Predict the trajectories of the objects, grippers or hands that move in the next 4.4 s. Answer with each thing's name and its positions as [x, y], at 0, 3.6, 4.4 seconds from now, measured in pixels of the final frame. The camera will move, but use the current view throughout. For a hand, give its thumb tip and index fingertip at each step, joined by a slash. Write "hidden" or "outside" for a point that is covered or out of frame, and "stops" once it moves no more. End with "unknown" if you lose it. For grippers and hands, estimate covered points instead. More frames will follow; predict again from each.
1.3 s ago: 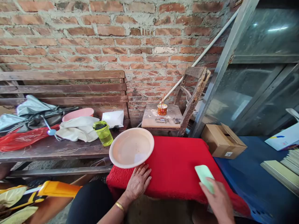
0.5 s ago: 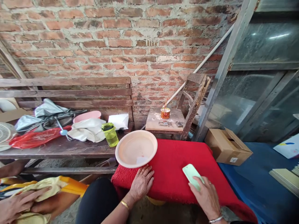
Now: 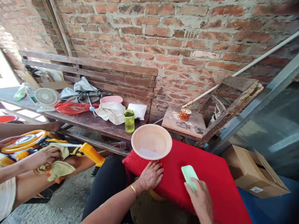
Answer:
mint green scrub brush: [191, 178] [208, 160] [247, 186]
left hand: [162, 175]/[164, 169] [170, 181]/[172, 172] [170, 180]/[171, 172]
right hand: [186, 183]/[189, 179] [203, 160]/[209, 163] [241, 180]/[242, 183]

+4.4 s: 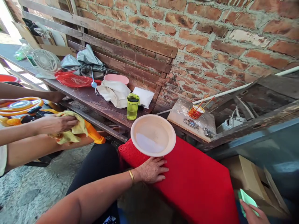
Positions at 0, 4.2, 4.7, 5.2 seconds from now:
mint green scrub brush: [248, 204] hidden hidden [170, 182]
right hand: [243, 197]/[242, 199] [198, 211]/[194, 201] unknown

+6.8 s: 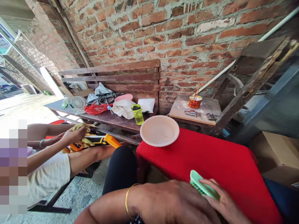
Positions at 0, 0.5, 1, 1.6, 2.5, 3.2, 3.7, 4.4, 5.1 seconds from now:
mint green scrub brush: [204, 187] [211, 172] [243, 192] outside [225, 179] [224, 172] [228, 174] [243, 178] [259, 182]
right hand: [204, 195]/[199, 182] [207, 175]/[209, 167] unknown

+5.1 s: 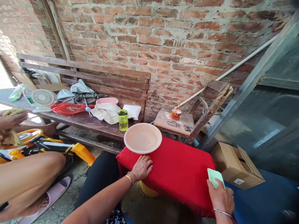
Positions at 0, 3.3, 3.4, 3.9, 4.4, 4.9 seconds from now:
mint green scrub brush: [216, 180] hidden [221, 174] [215, 175] [224, 187] [178, 151]
left hand: [151, 165]/[153, 164] [160, 174]/[162, 165] [159, 174]/[161, 165] [155, 171]/[159, 165] stops

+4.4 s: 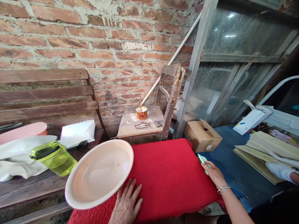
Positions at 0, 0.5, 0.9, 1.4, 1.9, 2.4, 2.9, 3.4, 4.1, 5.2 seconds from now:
mint green scrub brush: [204, 164] [157, 154] [177, 142] [172, 171] [169, 171] [167, 171] [194, 166] [178, 176] [201, 192] [204, 219]
left hand: [136, 197]/[140, 186] [137, 199]/[141, 186] [137, 199]/[142, 186] [143, 197]/[143, 184] [144, 196]/[143, 184] [143, 197]/[142, 185] [142, 197]/[142, 185] [142, 196]/[142, 185] [139, 192]/[141, 184] [138, 195]/[142, 187]
right hand: [203, 162]/[203, 163] [157, 162]/[156, 156] [176, 147]/[177, 143] [171, 177]/[172, 170] unknown

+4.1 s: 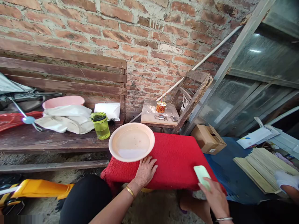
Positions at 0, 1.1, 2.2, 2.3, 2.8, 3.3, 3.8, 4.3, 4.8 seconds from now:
mint green scrub brush: [204, 177] [202, 196] [181, 179] [162, 179] [177, 171] [177, 165] [177, 170] [181, 171] [185, 173]
left hand: [154, 165]/[156, 161] [153, 168]/[156, 163] [144, 169]/[150, 166] [137, 165]/[142, 161] [126, 155]/[131, 151] [138, 155]/[139, 153] [138, 154]/[139, 154] [129, 145]/[131, 144] [136, 143]/[130, 146]
right hand: [200, 183]/[202, 179] [221, 203]/[204, 195] [181, 186]/[181, 180] [163, 188]/[161, 180] [176, 176]/[178, 170] [176, 169]/[178, 165] [176, 176]/[177, 171] unknown

